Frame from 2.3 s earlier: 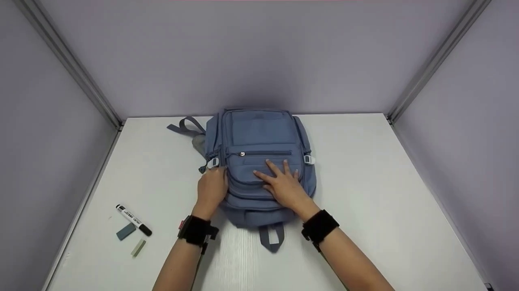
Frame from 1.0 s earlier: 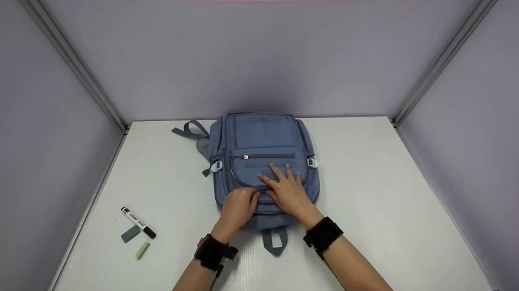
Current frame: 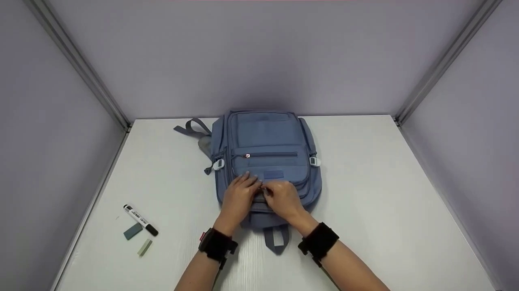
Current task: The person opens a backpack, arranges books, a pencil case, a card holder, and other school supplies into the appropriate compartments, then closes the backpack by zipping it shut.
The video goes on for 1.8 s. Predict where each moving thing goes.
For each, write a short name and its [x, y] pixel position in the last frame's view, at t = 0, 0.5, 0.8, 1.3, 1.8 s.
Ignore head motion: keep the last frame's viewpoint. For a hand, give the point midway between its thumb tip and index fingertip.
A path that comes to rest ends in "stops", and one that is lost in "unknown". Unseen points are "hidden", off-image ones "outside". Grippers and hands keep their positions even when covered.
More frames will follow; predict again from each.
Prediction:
right hand: [263, 190] [278, 191] [293, 190] [310, 181] [315, 170]

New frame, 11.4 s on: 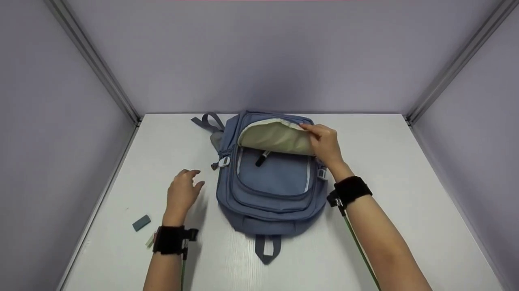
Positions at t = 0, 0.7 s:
left hand: [200, 177] [150, 208]

